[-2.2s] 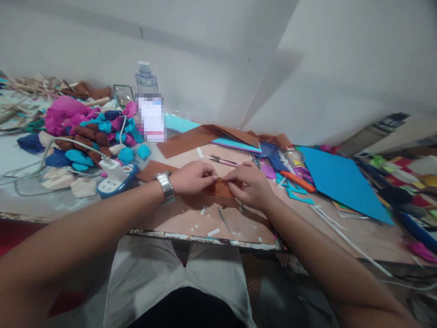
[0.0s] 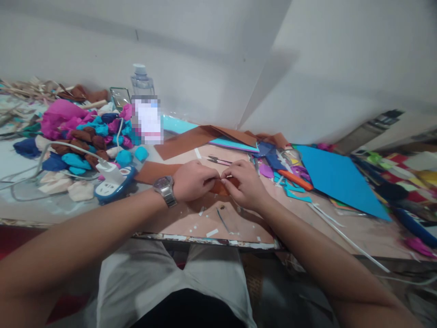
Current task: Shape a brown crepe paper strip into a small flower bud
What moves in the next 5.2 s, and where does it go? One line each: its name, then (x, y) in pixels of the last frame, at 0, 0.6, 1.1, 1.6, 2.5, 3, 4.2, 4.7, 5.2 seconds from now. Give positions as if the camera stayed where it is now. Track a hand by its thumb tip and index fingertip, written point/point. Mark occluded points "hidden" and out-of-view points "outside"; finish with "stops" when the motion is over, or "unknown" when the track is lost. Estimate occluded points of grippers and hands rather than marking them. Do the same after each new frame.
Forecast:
brown crepe paper strip: (218, 187) (218, 186) (218, 189) (218, 185) (216, 193) (214, 195) (210, 196) stops
left hand: (216, 179)/(214, 183) (215, 180)/(217, 182) (214, 182)/(216, 185) (210, 176)/(211, 179) (217, 182)/(211, 188) (216, 183)/(214, 188) (206, 181)/(214, 187) (203, 179)/(212, 186) (210, 181)/(209, 189)

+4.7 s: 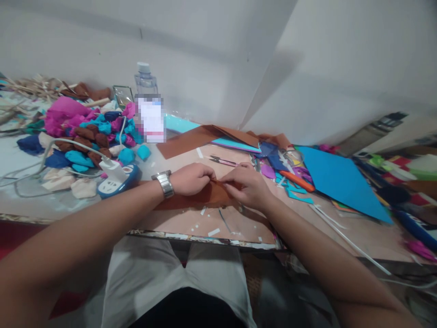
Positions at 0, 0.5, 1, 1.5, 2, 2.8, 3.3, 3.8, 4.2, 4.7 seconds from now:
brown crepe paper strip: (209, 196) (210, 196) (209, 196) (209, 198) (209, 197) (206, 197) (211, 196) (215, 191) stops
left hand: (205, 179)/(214, 186) (212, 181)/(211, 188) (220, 181)/(214, 188) (221, 188)/(215, 190) (220, 183)/(214, 188) (221, 181)/(210, 189) (219, 180)/(215, 186) (218, 180)/(215, 185) (219, 181)/(213, 184) (217, 184)/(215, 185)

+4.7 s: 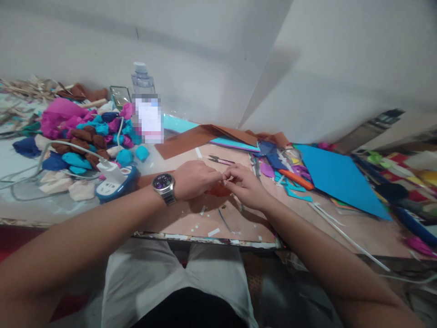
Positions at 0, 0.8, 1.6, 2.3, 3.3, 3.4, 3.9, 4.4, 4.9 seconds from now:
brown crepe paper strip: (217, 190) (214, 190) (216, 192) (215, 188) (211, 197) (210, 197) (198, 203) (194, 204) (192, 205)
left hand: (216, 184)/(215, 185) (219, 177)/(213, 183) (217, 182)/(216, 185) (205, 174)/(208, 177) (217, 185)/(211, 191) (217, 186)/(211, 192) (217, 187)/(209, 193) (209, 187)/(213, 191) (208, 185)/(213, 192)
right hand: (224, 181)/(223, 184) (222, 178)/(222, 181) (226, 180)/(225, 183) (231, 175)/(231, 178) (220, 185)/(219, 187) (220, 184)/(221, 187) (220, 186)/(221, 186) (220, 185)/(217, 186) (222, 186)/(217, 188)

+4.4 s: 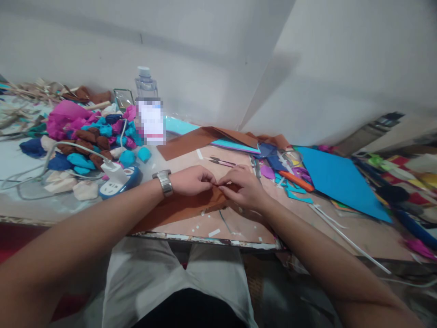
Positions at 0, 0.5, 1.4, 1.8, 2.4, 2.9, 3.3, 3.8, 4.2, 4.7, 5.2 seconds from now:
brown crepe paper strip: (195, 204) (193, 205) (193, 204) (194, 204) (196, 204) (208, 199) (215, 194) stops
left hand: (210, 187)/(214, 192) (209, 185)/(214, 192) (208, 182)/(212, 189) (220, 184)/(210, 190) (220, 182)/(212, 189) (220, 182)/(214, 188) (218, 185)/(211, 190) (220, 183)/(217, 186) (220, 184)/(217, 186) (218, 184)/(217, 187) (216, 184)/(213, 188)

